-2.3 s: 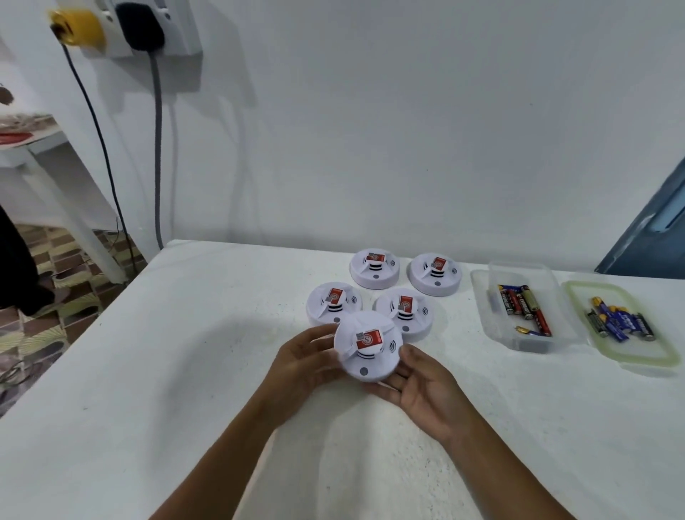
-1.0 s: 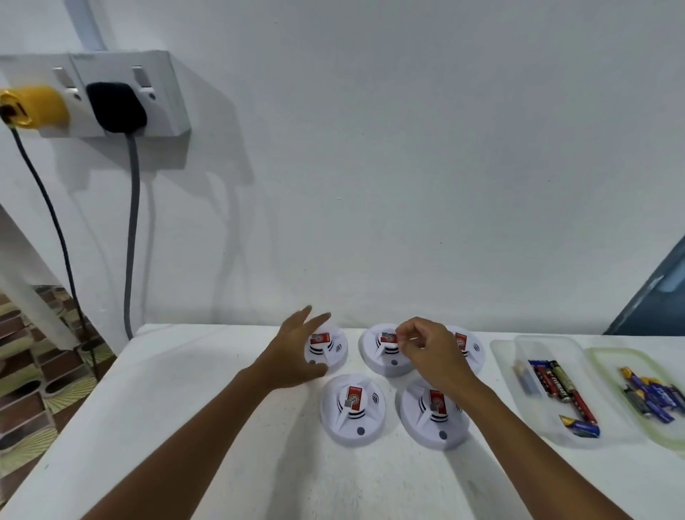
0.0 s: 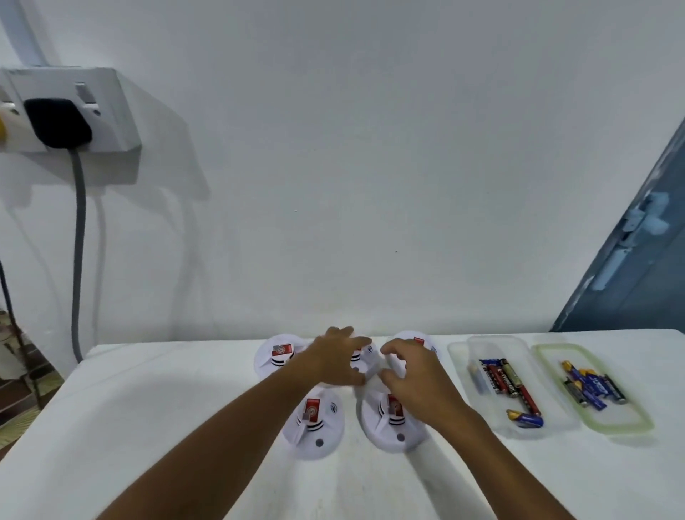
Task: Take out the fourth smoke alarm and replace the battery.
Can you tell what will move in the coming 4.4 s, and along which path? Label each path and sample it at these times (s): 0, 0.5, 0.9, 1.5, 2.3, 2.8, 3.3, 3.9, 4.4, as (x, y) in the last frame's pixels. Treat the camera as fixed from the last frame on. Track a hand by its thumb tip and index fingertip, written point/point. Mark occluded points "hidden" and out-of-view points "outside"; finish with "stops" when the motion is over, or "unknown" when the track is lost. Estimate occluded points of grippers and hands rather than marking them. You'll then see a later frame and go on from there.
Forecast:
white round smoke alarm: (356, 357) (355, 322) (337, 324) (338, 349) (280, 374) (346, 354) (532, 354) (576, 357) (576, 356)
white plastic mounting plate: hidden (363, 321) (351, 322) (352, 346) (335, 501) outside stops
blue and yellow battery: hidden hidden hidden hidden (291, 396) (355, 375) (555, 372) (598, 373) (593, 371)
black Eveready battery: hidden hidden hidden hidden (288, 385) (353, 364) (548, 361) (592, 365) (593, 362)
left hand: (364, 375)/(369, 335) (336, 304)/(375, 302) (334, 314)/(349, 293) (329, 321)/(363, 323) (254, 357)/(292, 351) (332, 332)/(363, 327) (528, 327)/(548, 324) (570, 339)/(580, 333) (566, 338)/(589, 333)
right hand: (380, 367)/(377, 348) (362, 337)/(376, 308) (335, 341)/(359, 311) (346, 382)/(358, 324) outside/(324, 458) (382, 462)/(372, 414) (593, 380)/(591, 359) (620, 379)/(613, 360) (594, 370)/(602, 362)

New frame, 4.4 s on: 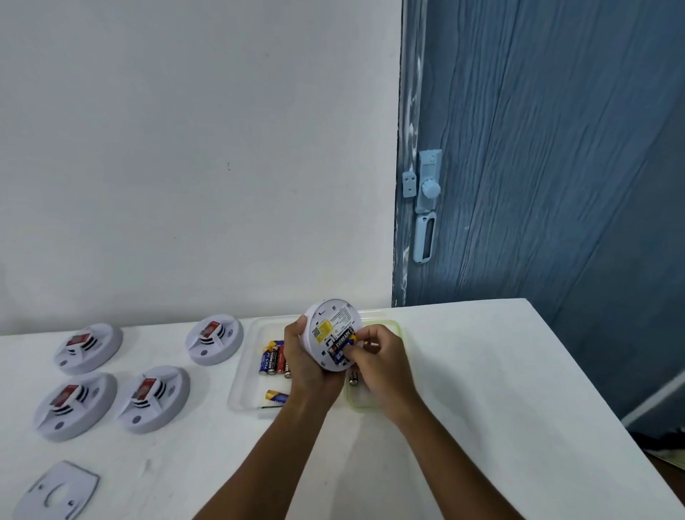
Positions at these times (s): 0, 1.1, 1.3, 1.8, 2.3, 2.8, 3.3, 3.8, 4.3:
white round smoke alarm: (332, 335) (315, 325) (317, 327) (318, 326) (318, 324) (309, 317) (295, 320) (286, 323) (254, 331)
blue and yellow battery: (344, 350) (367, 349) (367, 349) hidden hidden hidden hidden hidden hidden
black Eveready battery: (339, 341) (322, 332) (325, 333) (324, 334) (325, 334) (318, 334) (353, 321) (351, 344) (351, 344)
left hand: (309, 318)/(339, 310) (293, 306)/(321, 297) (294, 306)/(325, 297) (294, 306)/(328, 301) (298, 305)/(322, 304) (289, 295)/(317, 296) (271, 298)/(299, 293) (261, 303)/(290, 299) (226, 310)/(259, 303)
right hand: (346, 349)/(352, 340) (388, 329)/(376, 320) (374, 322)/(362, 313) (321, 340)/(332, 321) (312, 338)/(329, 324) (326, 336)/(314, 323) (356, 310)/(353, 305) (372, 352)/(368, 347) (348, 338)/(342, 339)

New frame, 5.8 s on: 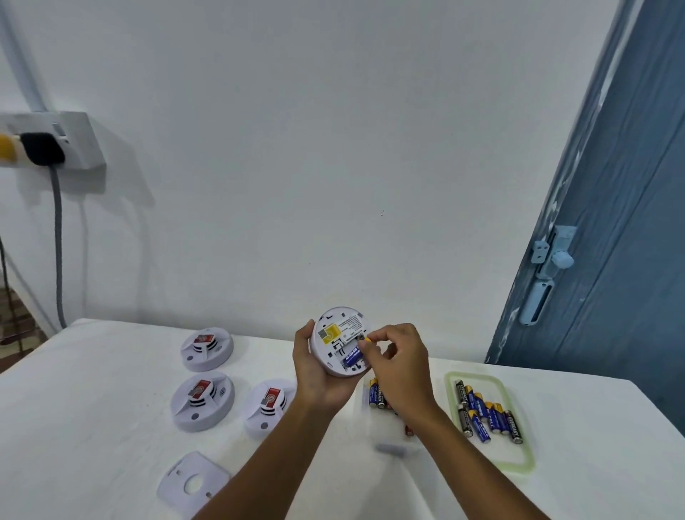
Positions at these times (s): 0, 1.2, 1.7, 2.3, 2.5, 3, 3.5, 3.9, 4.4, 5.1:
white round smoke alarm: (341, 341) (343, 365) (340, 369) (340, 369) (339, 368) (343, 360) (362, 346) (362, 348) (363, 354) (356, 382)
blue and yellow battery: (355, 354) (354, 381) (352, 382) (352, 382) (350, 384) (363, 372) (377, 358) (378, 359) (368, 376) (365, 404)
black Eveready battery: hidden (381, 394) (379, 378) (375, 355) (361, 366) (351, 368) (371, 352) (372, 353) (363, 365) (362, 390)
left hand: (321, 321)/(351, 316) (322, 344)/(348, 338) (319, 348)/(344, 342) (319, 349)/(347, 343) (320, 347)/(349, 344) (330, 336)/(359, 338) (342, 325)/(371, 321) (340, 326)/(373, 322) (341, 333)/(376, 333) (331, 358)/(367, 354)
right hand: (364, 340)/(367, 339) (419, 372)/(404, 369) (378, 391)/(373, 386) (362, 366)/(371, 352) (359, 368)/(361, 359) (345, 372)/(345, 359) (354, 365)/(391, 323) (354, 358)/(362, 339) (365, 352)/(368, 343) (370, 399)/(363, 369)

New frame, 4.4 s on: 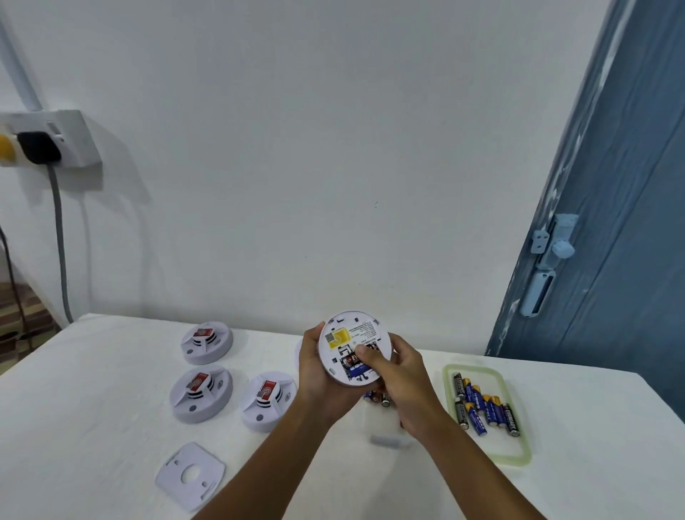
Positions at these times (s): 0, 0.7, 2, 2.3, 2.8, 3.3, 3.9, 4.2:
white round smoke alarm: (354, 347) (348, 375) (86, 466) (77, 474) (80, 474) (91, 470) (77, 474) (83, 473)
white plastic mounting plate: (190, 474) (190, 474) (177, 482) (145, 450) (93, 463) (96, 462) (99, 462) (92, 465)
blue and yellow battery: (359, 369) (353, 396) (99, 479) (87, 491) hidden hidden hidden hidden
black Eveready battery: (354, 358) (353, 382) (88, 473) (75, 484) hidden hidden hidden hidden
left hand: (332, 326)/(368, 326) (322, 351)/(360, 347) (44, 456)/(121, 423) (30, 464)/(125, 433) (46, 448)/(134, 430) (51, 447)/(141, 427) (43, 453)/(132, 435) (51, 448)/(133, 432)
right hand: (356, 345)/(360, 336) (361, 392)/(354, 362) (169, 503)/(183, 456) (126, 472)/(160, 411) (69, 481)/(103, 454) (66, 478)/(107, 430) (77, 479)/(110, 447) (73, 481)/(102, 455)

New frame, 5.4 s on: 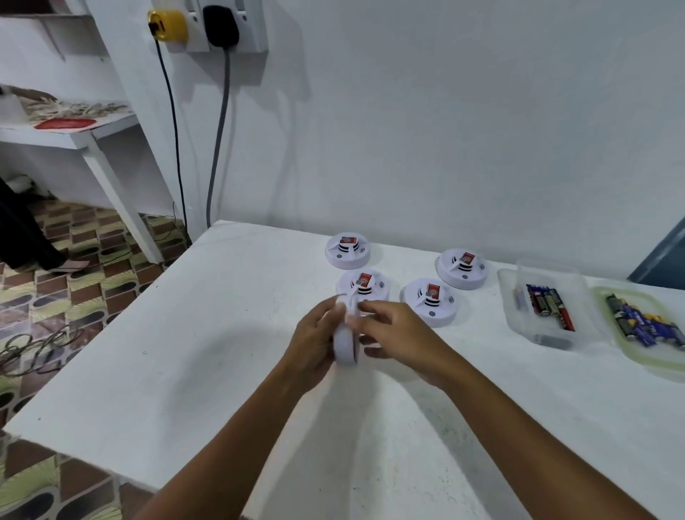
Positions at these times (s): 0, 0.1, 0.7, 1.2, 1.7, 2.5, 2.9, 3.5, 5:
white round smoke alarm: (346, 329) (362, 324) (400, 339) (396, 352) stops
left hand: (352, 302)/(356, 302) (367, 282)/(368, 284) (378, 339)/(379, 318) (362, 352)/(370, 335) (351, 340)/(365, 334) (345, 340)/(361, 329) stops
right hand: (346, 317)/(343, 312) (364, 312)/(356, 310) (403, 370)/(398, 331) (395, 382)/(399, 345) (396, 383)/(399, 347) (395, 382)/(398, 347) (425, 345)/(400, 345) (430, 343)/(403, 345) (419, 353)/(396, 347)

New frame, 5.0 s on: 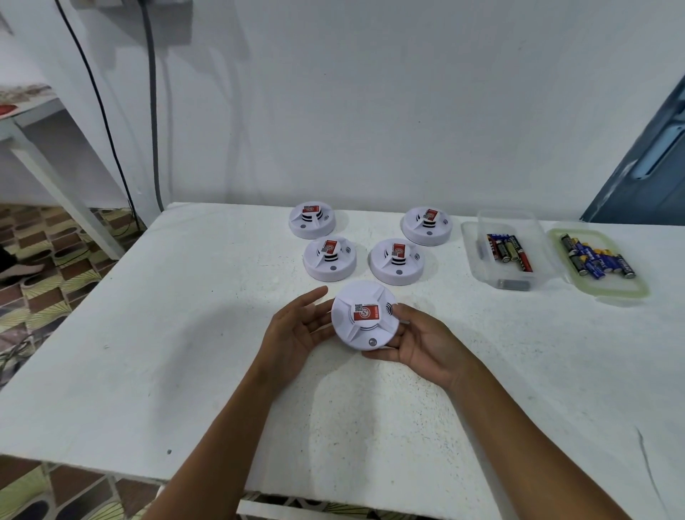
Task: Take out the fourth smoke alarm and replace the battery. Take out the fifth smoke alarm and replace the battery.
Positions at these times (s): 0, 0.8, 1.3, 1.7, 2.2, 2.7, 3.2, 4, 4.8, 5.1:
white round smoke alarm: (365, 314) (365, 314) (365, 313) (365, 312) (367, 311) (374, 205) (377, 214) (371, 214) stops
left hand: (312, 305)/(330, 290) (314, 306)/(330, 292) (313, 304)/(329, 291) (313, 305)/(329, 291) (354, 324)/(347, 289) (387, 232)/(381, 187) (385, 234)/(381, 201) (331, 225)/(322, 203) (348, 249)/(351, 223) (349, 268)/(354, 236)
right hand: (387, 310)/(365, 307) (386, 310)/(367, 307) (388, 308)/(367, 305) (392, 306)/(369, 306) (391, 305)/(371, 305) (397, 212)/(382, 216) (428, 196)/(422, 189) (363, 223)/(364, 211) (368, 248)/(375, 230) (382, 275)/(379, 242)

